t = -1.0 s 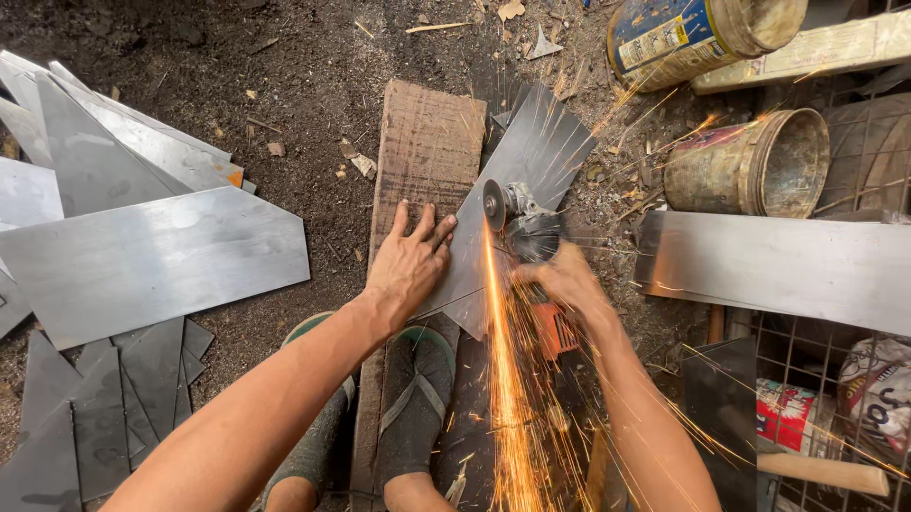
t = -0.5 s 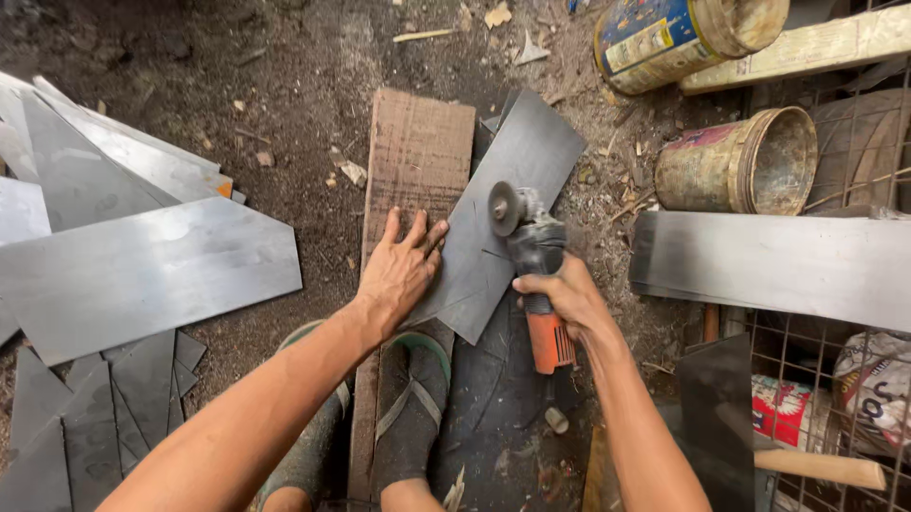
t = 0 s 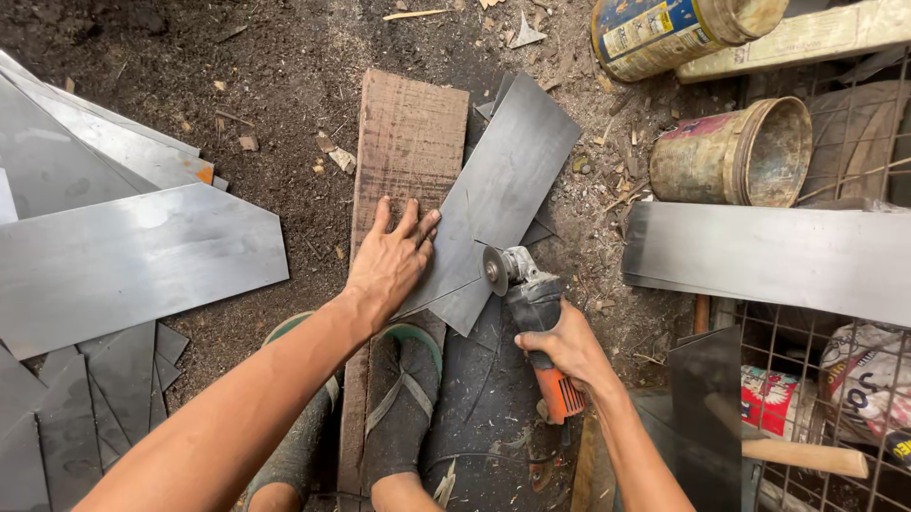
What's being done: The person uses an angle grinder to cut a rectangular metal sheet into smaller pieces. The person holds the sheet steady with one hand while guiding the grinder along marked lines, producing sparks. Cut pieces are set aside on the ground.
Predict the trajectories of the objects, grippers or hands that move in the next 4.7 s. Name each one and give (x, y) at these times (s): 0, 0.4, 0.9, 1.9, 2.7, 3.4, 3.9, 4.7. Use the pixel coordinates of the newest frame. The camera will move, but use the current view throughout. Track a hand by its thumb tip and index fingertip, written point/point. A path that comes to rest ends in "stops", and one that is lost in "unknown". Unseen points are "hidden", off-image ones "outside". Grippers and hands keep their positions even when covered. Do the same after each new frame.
orange and black angle grinder: (534, 313) (531, 316) (530, 315) (529, 308) (528, 308) (528, 307) (527, 306) (525, 296)
left hand: (403, 264)/(431, 232) (400, 262)/(434, 231) (390, 276)/(412, 257) stops
right hand: (522, 341)/(530, 312) (517, 345)/(528, 315) (514, 344)/(523, 313) (514, 340)/(519, 323) (514, 339)/(520, 319) (516, 338)/(519, 321) (511, 335)/(519, 317) (510, 325)/(518, 301)

